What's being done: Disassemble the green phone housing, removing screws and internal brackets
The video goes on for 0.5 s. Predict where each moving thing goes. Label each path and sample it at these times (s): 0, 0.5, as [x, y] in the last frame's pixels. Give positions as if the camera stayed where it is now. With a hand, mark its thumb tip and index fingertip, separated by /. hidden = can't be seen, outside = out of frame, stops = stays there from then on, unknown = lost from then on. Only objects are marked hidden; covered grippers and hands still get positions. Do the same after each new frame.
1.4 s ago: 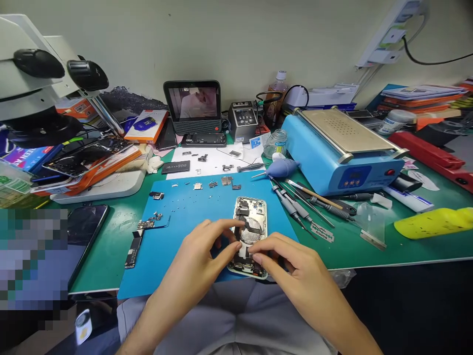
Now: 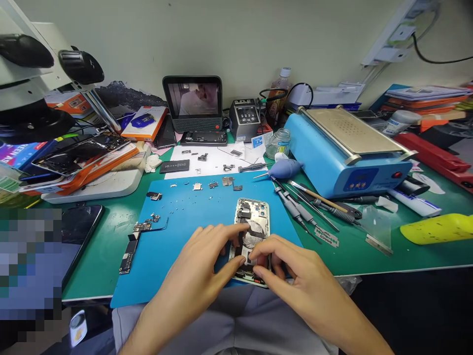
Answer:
left hand: [238, 251]/[250, 228] [255, 273]/[253, 268]

